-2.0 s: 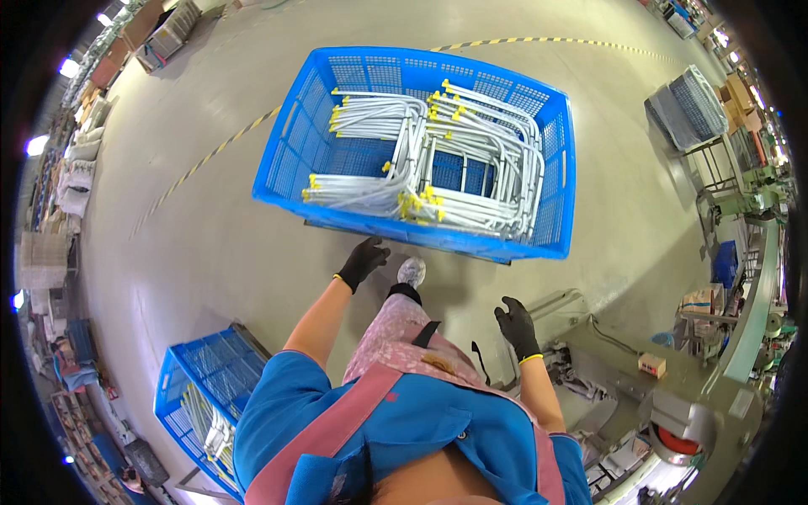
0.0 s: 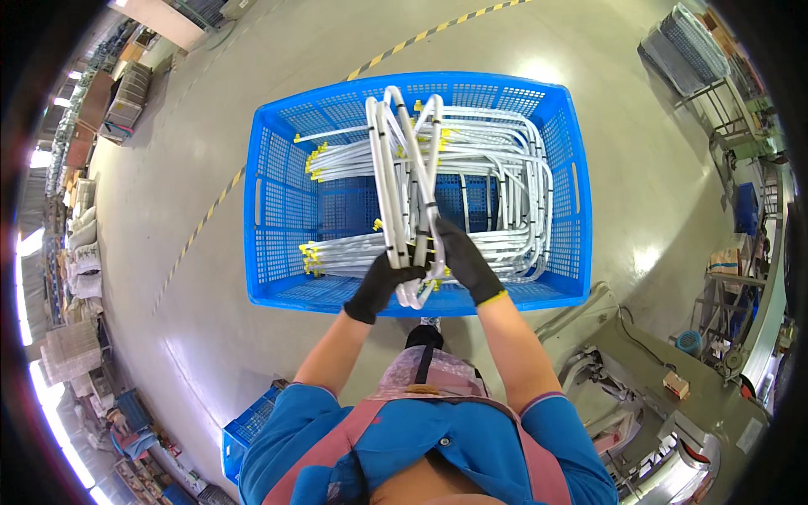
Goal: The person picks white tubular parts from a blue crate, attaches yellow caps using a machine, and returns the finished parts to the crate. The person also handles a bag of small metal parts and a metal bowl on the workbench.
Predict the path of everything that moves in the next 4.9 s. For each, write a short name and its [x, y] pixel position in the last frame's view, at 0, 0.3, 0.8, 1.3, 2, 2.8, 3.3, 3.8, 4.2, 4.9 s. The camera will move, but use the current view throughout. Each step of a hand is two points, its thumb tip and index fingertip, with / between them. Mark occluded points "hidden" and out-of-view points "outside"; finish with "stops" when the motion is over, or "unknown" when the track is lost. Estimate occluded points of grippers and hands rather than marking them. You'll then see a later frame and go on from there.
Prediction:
bunch of white U-shaped tubes with yellow caps: [394, 196] [374, 194] [266, 267] [284, 347] [473, 433] [512, 453] [532, 495] [570, 482] [575, 475] [573, 471]
single white U-shaped tube with yellow caps: [418, 170] [466, 116] [628, 104] [567, 200] hidden hidden hidden hidden hidden hidden
left hand: [416, 270]/[416, 252] [394, 253]/[397, 241] [282, 290]/[281, 241] [370, 458]/[337, 387] outside/[419, 479] outside/[496, 495] outside outside outside/[537, 499] [529, 492]/[532, 484]
right hand: [441, 242]/[435, 240] [483, 216]/[479, 224] [614, 228]/[599, 229] [521, 277]/[512, 270] [580, 472]/[553, 457] outside outside/[619, 496] [641, 486]/[648, 475] [641, 480]/[646, 471] [639, 485]/[644, 478]

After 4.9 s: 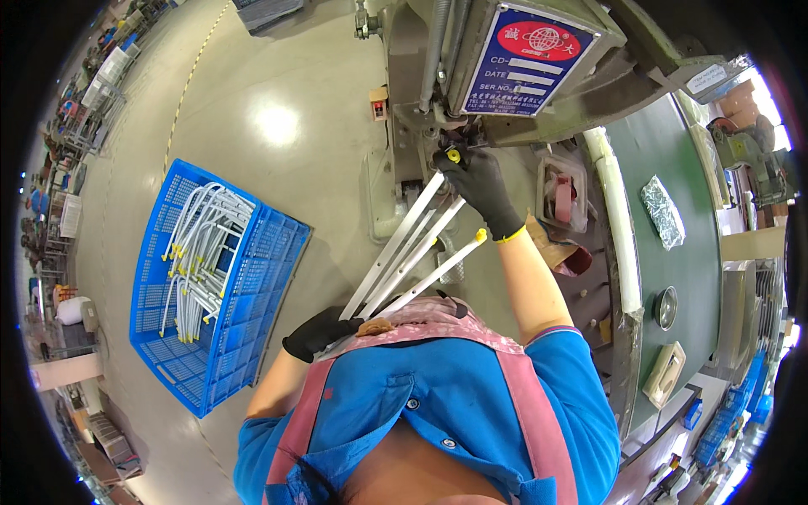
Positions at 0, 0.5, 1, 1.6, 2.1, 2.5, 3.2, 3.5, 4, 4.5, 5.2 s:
bunch of white U-shaped tubes with yellow caps: [401, 263] [395, 273] [398, 279] [417, 284] [425, 284] [429, 280] [419, 281] [421, 287] [409, 285] [402, 288] [411, 281]
left hand: [359, 329]/[368, 320] [352, 342]/[363, 331] [370, 343]/[373, 330] [404, 347]/[405, 339] [415, 348]/[414, 337] [427, 356]/[424, 343] [423, 363]/[420, 352] [429, 367]/[423, 352] [424, 369]/[419, 349] [405, 377]/[395, 355] [426, 353]/[413, 338]
right hand: [441, 164]/[439, 155] [435, 165]/[435, 164] [448, 189]/[445, 184] [449, 177]/[443, 172] [448, 177]/[445, 170] [444, 162]/[436, 155] [424, 158]/[420, 154] [433, 176]/[426, 171] [441, 222]/[441, 218] [431, 197]/[429, 189] [438, 162]/[432, 149]

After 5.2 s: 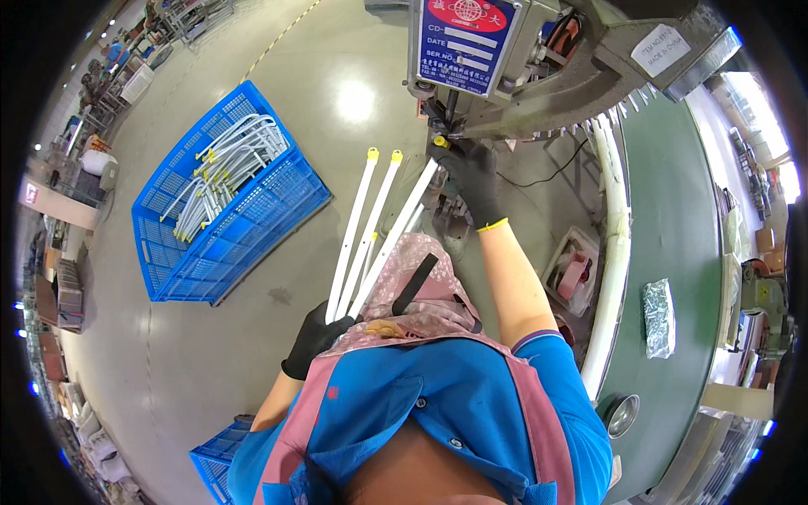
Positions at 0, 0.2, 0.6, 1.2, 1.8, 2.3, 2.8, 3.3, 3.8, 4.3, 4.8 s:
bunch of white U-shaped tubes with yellow caps: [366, 246] [363, 245] [365, 248] [367, 260] [361, 249] [350, 256] [355, 252] [354, 254] [354, 249] [344, 227] [326, 214]
left hand: [350, 322]/[349, 306] [351, 321]/[350, 303] [353, 326]/[350, 305] [337, 329]/[341, 315] [336, 318]/[336, 307] [319, 314]/[321, 308] [323, 312]/[327, 312] [324, 318]/[328, 308] [324, 317]/[327, 301] [309, 302]/[313, 294] [302, 198]/[313, 156]
right hand: [435, 153]/[439, 144] [428, 152]/[437, 141] [430, 153]/[440, 145] [419, 143]/[415, 149] [415, 145]/[422, 120] [418, 151]/[418, 148] [426, 154]/[426, 155] [423, 158]/[427, 161] [431, 179]/[438, 170] [440, 263]/[436, 258] [417, 302]/[404, 299]

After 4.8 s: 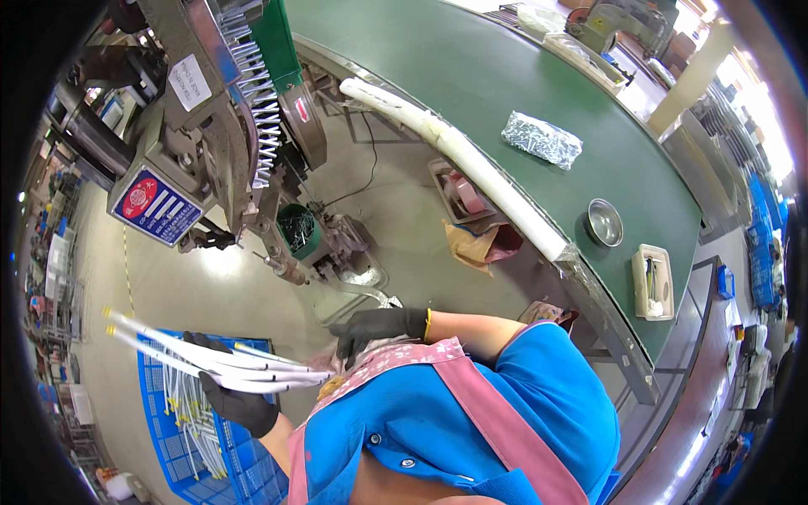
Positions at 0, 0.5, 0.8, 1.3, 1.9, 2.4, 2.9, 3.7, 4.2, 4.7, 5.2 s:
bunch of white U-shaped tubes with yellow caps: [234, 366] [276, 306] [288, 320] [274, 320] [299, 324] [287, 345] [282, 353] [299, 357] [310, 358] [314, 351] [306, 351]
left hand: [209, 373]/[192, 343] [190, 377]/[192, 333] [202, 389]/[210, 364] [238, 401]/[254, 393] [303, 383]/[303, 360] [298, 425]/[295, 405] [301, 431]/[298, 414] [312, 431]/[312, 416] [334, 420]/[334, 410] [343, 416]/[343, 408] [345, 420]/[342, 409]
right hand: [346, 352]/[347, 356] [355, 266]/[321, 273] [407, 231]/[349, 230] [263, 314]/[250, 318] [329, 389]/[311, 388] [279, 235]/[279, 223] [275, 248]/[266, 244] [300, 261]/[302, 257] [281, 250]/[280, 243] [284, 247]/[286, 239] [268, 251]/[265, 242]

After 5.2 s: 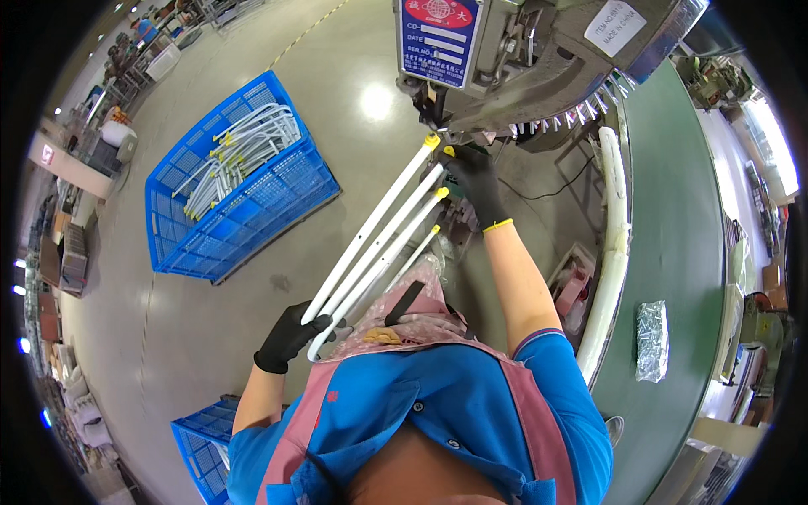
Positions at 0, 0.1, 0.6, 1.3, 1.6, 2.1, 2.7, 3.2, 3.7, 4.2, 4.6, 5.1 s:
bunch of white U-shaped tubes with yellow caps: [372, 250] [370, 251] [367, 248] [369, 253] [367, 249] [351, 235] [351, 243] [352, 254] [353, 255] [355, 252] [259, 299] [190, 406]
left hand: [329, 321]/[335, 310] [328, 321]/[333, 311] [329, 318]/[334, 311] [327, 329]/[333, 313] [323, 327]/[330, 310] [317, 316]/[321, 300] [320, 315]/[325, 302] [316, 318]/[321, 311] [319, 310]/[323, 301] [324, 312]/[330, 305] [263, 338]/[258, 321] [187, 425]/[179, 416]
right hand: [441, 160]/[446, 151] [437, 158]/[443, 149] [428, 150]/[432, 141] [443, 199]/[444, 188] [447, 196]/[448, 186] [436, 150]/[440, 144] [432, 148]/[436, 149] [420, 155]/[423, 159] [437, 192]/[440, 186] [440, 235]/[439, 240] [399, 268]/[401, 269] [263, 337]/[271, 337]

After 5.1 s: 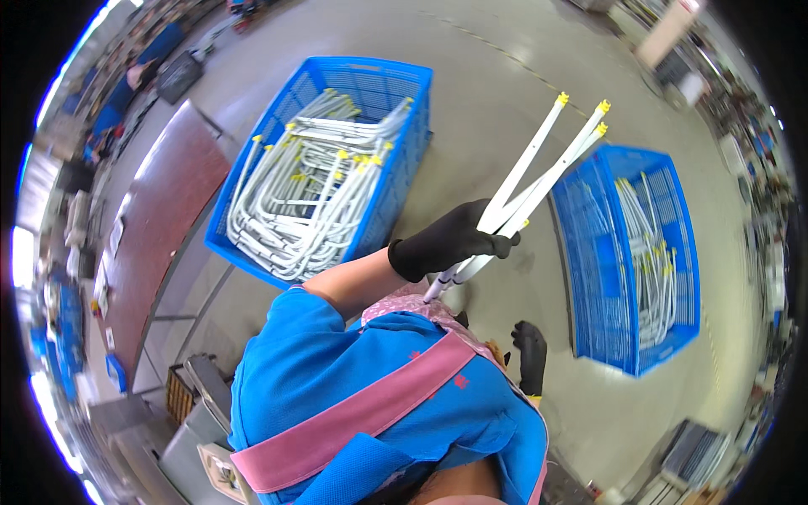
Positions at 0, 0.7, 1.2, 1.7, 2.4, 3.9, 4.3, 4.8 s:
bunch of white U-shaped tubes with yellow caps: [505, 217] [358, 113] [273, 207] [263, 220] [274, 260] stops
left hand: [508, 255]/[517, 230] [353, 27]/outside [170, 135]/[186, 119] [205, 204]/[201, 199] [323, 348]/[319, 343] [351, 282]/[349, 276] [240, 345]/[237, 367] [231, 456]/[228, 470]
right hand: [525, 329]/[517, 326] [410, 231]/[386, 228] [363, 236]/[358, 238] [297, 250]/[291, 227] [419, 221]/[426, 218] [436, 198]/[441, 199] [419, 190]/[424, 189] [426, 195]/[432, 195]

